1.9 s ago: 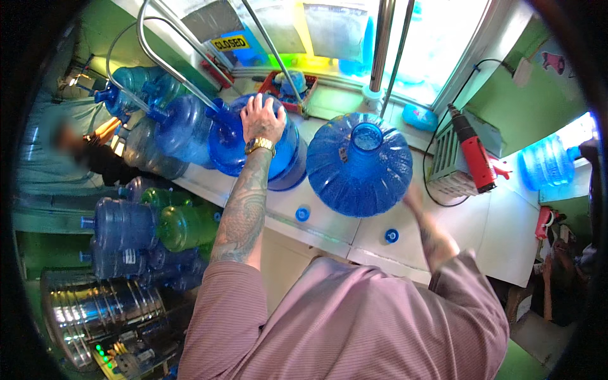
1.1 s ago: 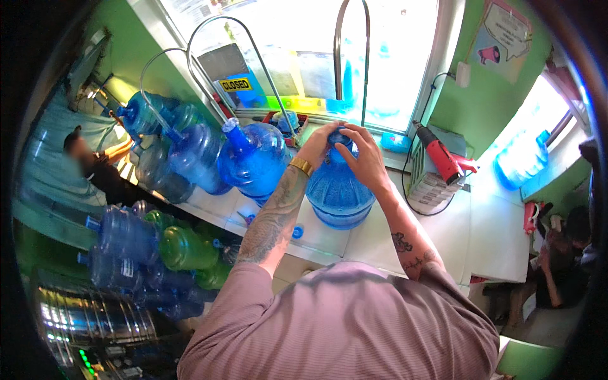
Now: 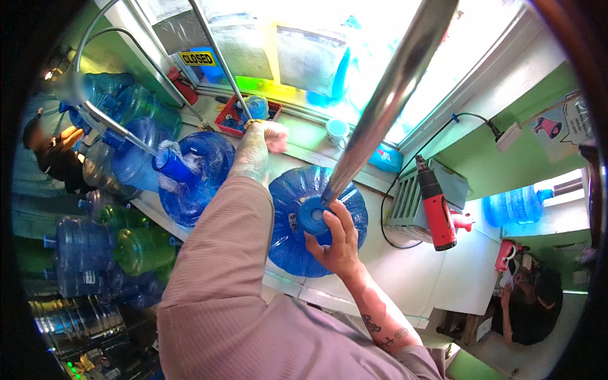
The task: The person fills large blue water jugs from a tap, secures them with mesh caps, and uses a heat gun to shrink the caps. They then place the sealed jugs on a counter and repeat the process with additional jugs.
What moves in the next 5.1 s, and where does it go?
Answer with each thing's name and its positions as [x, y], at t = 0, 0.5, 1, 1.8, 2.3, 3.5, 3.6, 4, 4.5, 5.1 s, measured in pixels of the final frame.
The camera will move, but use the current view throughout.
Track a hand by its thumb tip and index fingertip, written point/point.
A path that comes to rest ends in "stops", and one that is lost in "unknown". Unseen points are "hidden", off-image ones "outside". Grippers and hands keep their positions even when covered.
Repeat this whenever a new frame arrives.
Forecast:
dark blue water jug: [197, 179] [197, 179] [197, 179] [197, 179] [197, 179] [220, 179] [219, 179] [216, 184] stops
blue bottle cap: [314, 216] [313, 208] [322, 214] [381, 253] [362, 255] stops
blue bottle cap: [249, 248] [249, 248] [249, 248] [249, 248] [249, 248] [249, 248] [249, 248] [240, 241] [279, 252] [186, 152]
left hand: [297, 133]/[300, 139] [307, 187]/[324, 184] [314, 200]/[330, 196] [202, 119]/[201, 115] [194, 114]/[204, 108] [172, 156]/[185, 146] [173, 157]/[186, 147] [197, 133]/[205, 131] [237, 142]/[231, 132] [162, 130]/[191, 129]
right hand: [311, 232]/[323, 212] [306, 225]/[320, 204] [312, 235]/[327, 226] [371, 256]/[407, 256] [288, 153]/[294, 146] [283, 165]/[290, 162] [287, 182]/[293, 180] [240, 254]/[237, 239] [270, 254]/[285, 248] [190, 162]/[204, 141]

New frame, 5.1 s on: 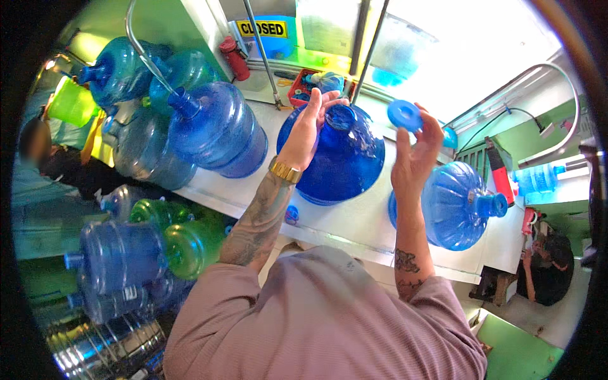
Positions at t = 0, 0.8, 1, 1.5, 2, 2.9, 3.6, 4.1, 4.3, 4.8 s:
dark blue water jug: [334, 154] [334, 154] [338, 163] [374, 179] [396, 195] [396, 195] [356, 182] [350, 186] [359, 189] [348, 185]
blue bottle cap: [405, 116] [358, 149] [355, 147] [409, 155] [404, 149] [395, 139] [319, 136] [312, 156] [328, 158] [372, 171]
left hand: [312, 88]/[341, 94] [326, 110]/[337, 102] [333, 111]/[346, 110] [392, 114]/[400, 125] [430, 139]/[435, 131] [442, 183]/[447, 162] [348, 140]/[333, 128] [347, 158]/[305, 150] [363, 163]/[316, 152] [448, 161]/[444, 146]
right hand: [393, 127]/[418, 110] [335, 145]/[345, 126] [442, 177]/[472, 164] [482, 199]/[503, 192] [479, 204]/[504, 203] [488, 217]/[492, 199] [451, 206]/[457, 195] [461, 215]/[463, 207] [456, 205]/[461, 201] [456, 204]/[459, 200]

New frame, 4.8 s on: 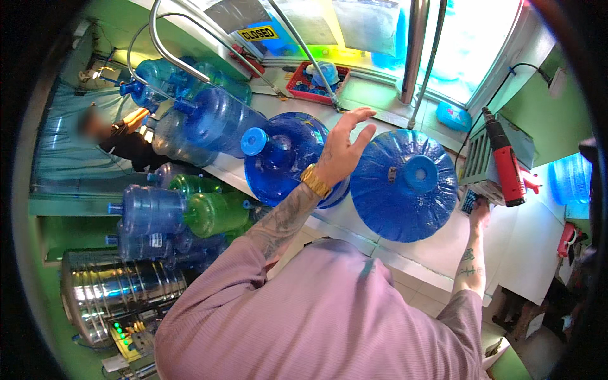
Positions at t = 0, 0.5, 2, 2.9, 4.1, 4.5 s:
blue bottle cap: [279, 191] [279, 191] [279, 191] hidden hidden [265, 166]
teal printed shrink seal: [469, 201] [475, 204] [360, 187] [360, 202] [344, 250] [349, 260]
left hand: [372, 128]/[371, 112] [381, 104]/[374, 93] [289, 108]/[283, 97] [310, 109]/[307, 100] [293, 185]/[294, 178] [277, 161]/[274, 162]
right hand: [475, 202]/[478, 198] [480, 216]/[485, 214] [373, 195]/[376, 182] [366, 208]/[380, 192] [354, 243]/[349, 235] [357, 249]/[351, 241]

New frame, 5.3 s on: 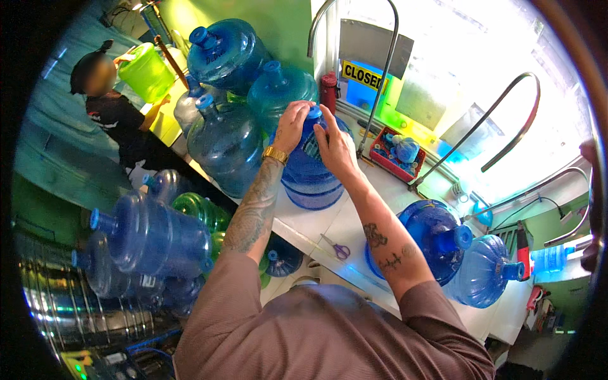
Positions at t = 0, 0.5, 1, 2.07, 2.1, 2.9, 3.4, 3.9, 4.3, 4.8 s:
smooth blue water jug: [313, 166] [313, 166] [332, 170] [367, 188] stops
blue bottle cap: [313, 113] [305, 112] [334, 135] [381, 160] [381, 160] [381, 160] [381, 160] hidden hidden hidden
teal printed shrink seal: [313, 147] [312, 143] [351, 259] [456, 299] [455, 299] [423, 245] [376, 208] [373, 151] [379, 152] [374, 160]
left hand: [308, 110]/[312, 105] [306, 111]/[316, 107] [324, 112]/[337, 130] [430, 280]/[432, 270] [430, 278]/[432, 270] [408, 222]/[411, 217] [361, 177]/[367, 177] [363, 172]/[365, 153] [382, 162]/[380, 144] [371, 160]/[353, 147]
right hand: [318, 130]/[322, 110] [313, 133]/[319, 114] [348, 243]/[352, 230] [443, 296]/[449, 282] [444, 294]/[449, 282] [426, 237]/[435, 218] [394, 189]/[392, 171] [373, 175]/[380, 159] [418, 246]/[417, 230] [516, 309]/[511, 304]

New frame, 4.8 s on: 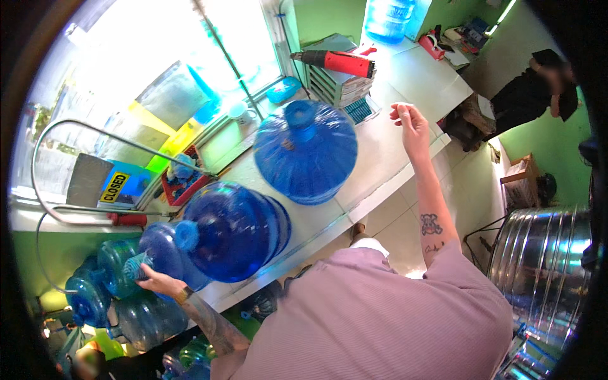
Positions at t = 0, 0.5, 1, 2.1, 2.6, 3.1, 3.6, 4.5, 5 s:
teal printed shrink seal: [358, 111] [349, 119] [363, 114] [226, 253] [192, 245] [187, 229] [179, 246] [179, 228] [187, 220]
teal printed shrink seal: hidden hidden hidden hidden hidden [359, 110] [359, 110] [351, 116] [338, 159]
left hand: [141, 264]/[137, 264] [166, 264]/[159, 257] [298, 199]/[264, 195] [221, 255]/[220, 246] [179, 257]/[177, 235] [203, 245]/[181, 217] [185, 233]/[166, 232] [201, 211]/[182, 221] [332, 156]/[311, 137]
right hand: [397, 107]/[387, 110] [351, 124]/[351, 116] [373, 118]/[371, 111] [222, 255]/[201, 237] [207, 232]/[190, 225] [226, 234]/[217, 220] [360, 109]/[359, 106] [355, 115]/[354, 110] [353, 143]/[336, 136]

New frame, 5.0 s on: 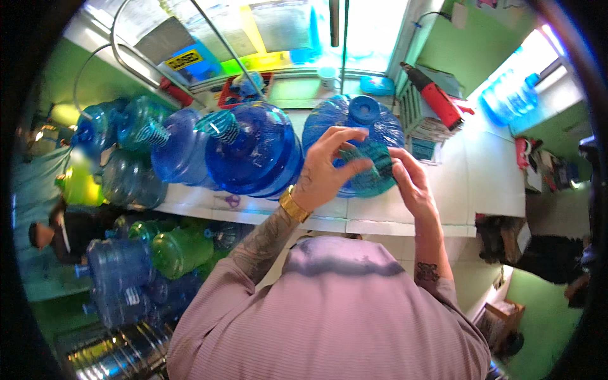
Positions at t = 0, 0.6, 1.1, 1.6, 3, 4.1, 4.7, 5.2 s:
teal printed shrink seal: [369, 168] [353, 167] [372, 121] [354, 112] [358, 105] [366, 110] [362, 109] [361, 105]
red and black heat gun: [435, 98] [435, 98] [435, 98] [435, 98] [482, 149] [470, 171] [450, 170] [463, 151]
left hand: [366, 162]/[361, 135] [354, 146]/[361, 142] [359, 132]/[361, 105] [370, 110]/[355, 85] [378, 123]/[366, 95] [383, 122]/[334, 83] [354, 125]/[335, 108] [351, 88]/[353, 85]
right hand: [392, 167]/[384, 150] [375, 160]/[376, 131] [371, 128]/[373, 105] [429, 164]/[423, 167] [500, 177]/[473, 164] [482, 205]/[468, 187] [465, 198]/[449, 178] [484, 180]/[456, 164]

